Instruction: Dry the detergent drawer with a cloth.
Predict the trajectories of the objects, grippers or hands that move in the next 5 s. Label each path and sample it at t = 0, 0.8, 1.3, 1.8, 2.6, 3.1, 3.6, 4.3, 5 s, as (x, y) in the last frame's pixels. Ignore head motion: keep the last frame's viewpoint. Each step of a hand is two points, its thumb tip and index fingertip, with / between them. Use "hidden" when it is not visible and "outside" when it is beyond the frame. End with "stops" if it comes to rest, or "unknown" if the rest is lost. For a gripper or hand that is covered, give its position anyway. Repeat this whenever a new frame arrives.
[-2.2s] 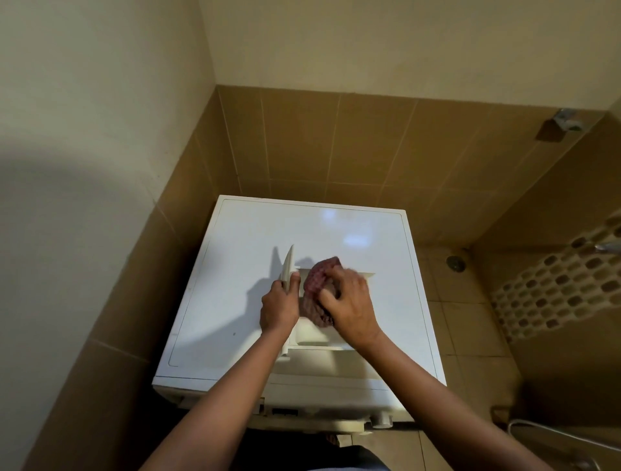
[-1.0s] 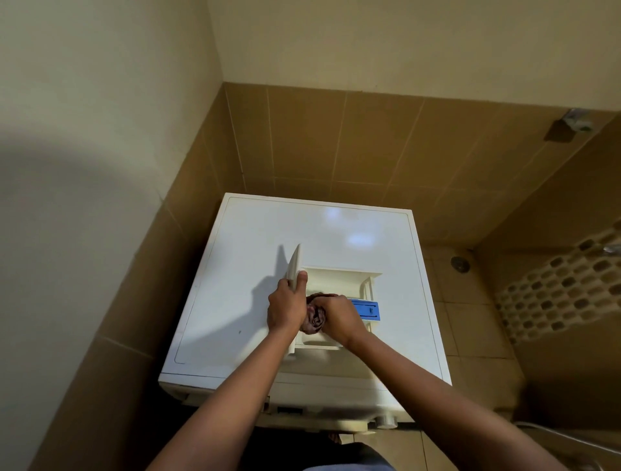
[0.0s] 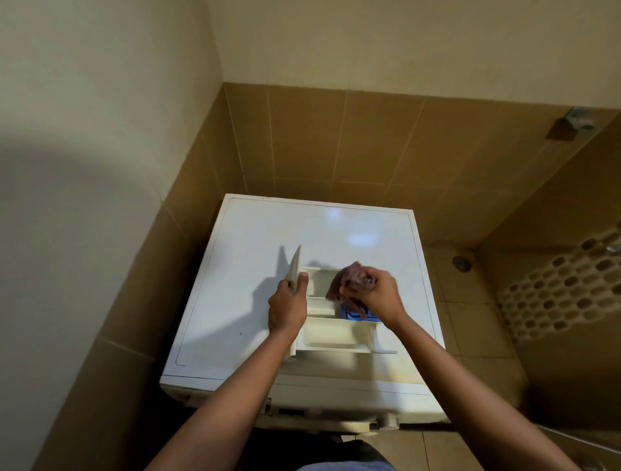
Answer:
reddish checkered cloth: (349, 286) (321, 285) (339, 281) (320, 278) (329, 287) (321, 286) (335, 287) (340, 283) (343, 286)
right hand: (345, 291)/(349, 288) (306, 304)/(316, 301) (332, 296)/(344, 299) (327, 266)/(326, 269) (316, 302)/(310, 278) (313, 294)/(318, 288) (322, 300)/(347, 293) (318, 300)/(304, 284) (308, 299)/(310, 293)

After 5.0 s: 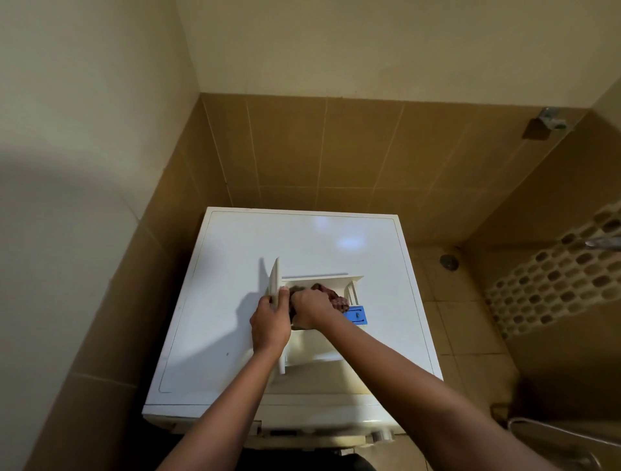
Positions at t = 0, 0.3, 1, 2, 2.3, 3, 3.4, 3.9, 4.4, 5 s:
reddish checkered cloth: (330, 298) (305, 301) (315, 283) (289, 277) (330, 277) (326, 291) (296, 294) (319, 302) (352, 311) (306, 340)
right hand: (295, 315)/(297, 308) (298, 315)/(291, 297) (306, 293)/(294, 267) (282, 291)/(276, 276) (340, 286)/(328, 273) (339, 292)/(337, 289) (301, 301)/(297, 303) (336, 324)/(318, 324) (349, 334)/(339, 319) (302, 358)/(296, 339)

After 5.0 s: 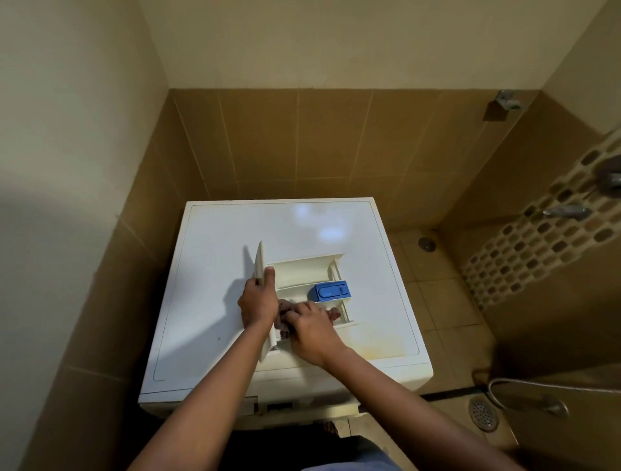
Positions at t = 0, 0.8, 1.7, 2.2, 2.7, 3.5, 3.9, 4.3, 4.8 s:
white plastic detergent drawer: (302, 296) (303, 297) (304, 298) (305, 300) (306, 293) (309, 298) (304, 298) (301, 309) (298, 307)
reddish checkered cloth: (294, 316) (332, 312) (309, 325) (349, 312) (348, 301) (366, 258) (336, 212) (305, 271) (283, 270)
left hand: (268, 266)/(269, 285) (272, 267)/(272, 285) (274, 268)/(273, 287) (274, 268)/(276, 292) (259, 258)/(275, 276) (271, 257)/(265, 253) (271, 256)/(266, 250) (265, 261)/(260, 253) (257, 263)/(259, 263)
right hand: (292, 332)/(284, 317) (353, 324)/(335, 323) (305, 344)/(285, 329) (353, 351)/(345, 330) (354, 319)/(348, 308) (370, 243)/(369, 247) (329, 221)/(327, 217) (313, 249)/(315, 260) (282, 262)/(279, 261)

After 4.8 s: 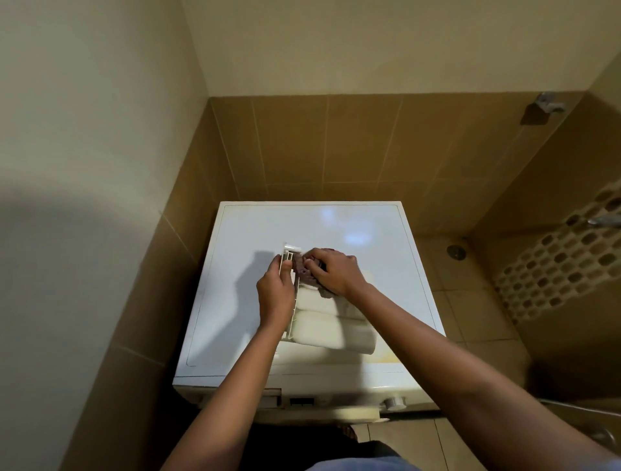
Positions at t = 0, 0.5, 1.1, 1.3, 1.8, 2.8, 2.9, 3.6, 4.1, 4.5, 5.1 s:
white plastic detergent drawer: (323, 304) (317, 295) (318, 293) (317, 294) (317, 296) stops
reddish checkered cloth: (310, 268) (343, 260) (347, 265) (334, 263) (346, 277) (319, 279) (309, 278) (315, 290) (353, 293) (314, 289) (356, 285)
left hand: (285, 260)/(288, 260) (282, 252)/(286, 263) (284, 248)/(286, 260) (282, 248)/(283, 261) (284, 250)/(271, 267) (275, 270)/(272, 288) stops
right hand: (309, 260)/(306, 259) (321, 258)/(318, 261) (336, 273)/(330, 268) (309, 275)/(309, 270) (341, 280)/(340, 270) (305, 301)/(312, 273) (290, 305)/(293, 277) (305, 313)/(299, 290) (351, 316)/(350, 291) (305, 319)/(301, 299) (356, 285)/(354, 268)

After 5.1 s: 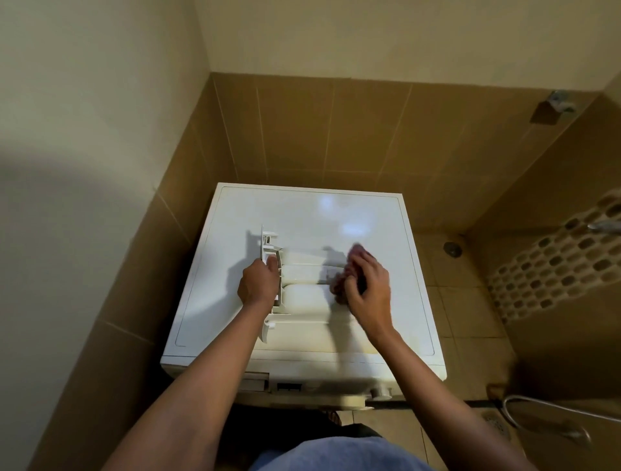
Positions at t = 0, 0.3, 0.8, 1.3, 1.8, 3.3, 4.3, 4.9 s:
reddish checkered cloth: (350, 275) (315, 260) (290, 251) (313, 259) (314, 246) (329, 299) (329, 309) (290, 304)
right hand: (351, 275)/(349, 258) (311, 276)/(315, 257) (286, 266)/(282, 248) (313, 245)/(309, 245) (299, 254)/(310, 248) (322, 322)/(325, 299) (325, 323)/(342, 287) (275, 328)/(297, 292)

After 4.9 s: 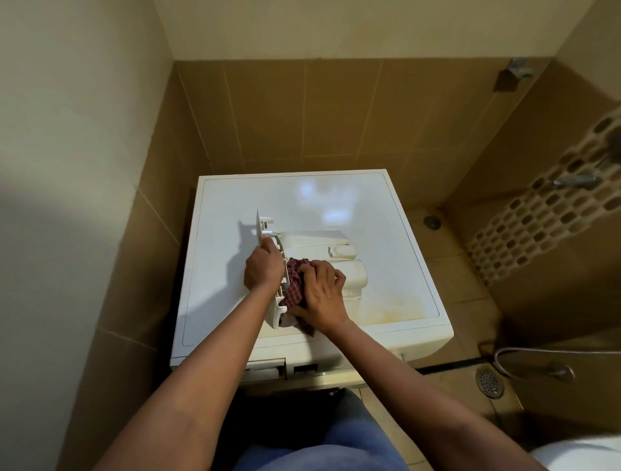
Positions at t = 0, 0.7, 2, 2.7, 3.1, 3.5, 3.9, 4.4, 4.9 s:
reddish checkered cloth: (298, 286) (362, 285) (358, 284) (301, 252) (300, 248) (292, 237) (320, 239) (292, 244) (312, 248)
left hand: (263, 235)/(271, 253) (262, 236)/(273, 257) (262, 238)/(272, 256) (262, 237)/(268, 254) (263, 237)/(270, 253) (263, 237)/(270, 254) (268, 236)/(277, 260) (267, 236)/(275, 255) (256, 252)/(263, 255)
right hand: (286, 312)/(303, 273) (366, 301)/(370, 275) (369, 286)/(367, 268) (301, 272)/(304, 248) (296, 255)/(288, 241) (291, 235)/(286, 237) (325, 228)/(328, 243) (292, 239)/(284, 238) (317, 239)/(318, 256)

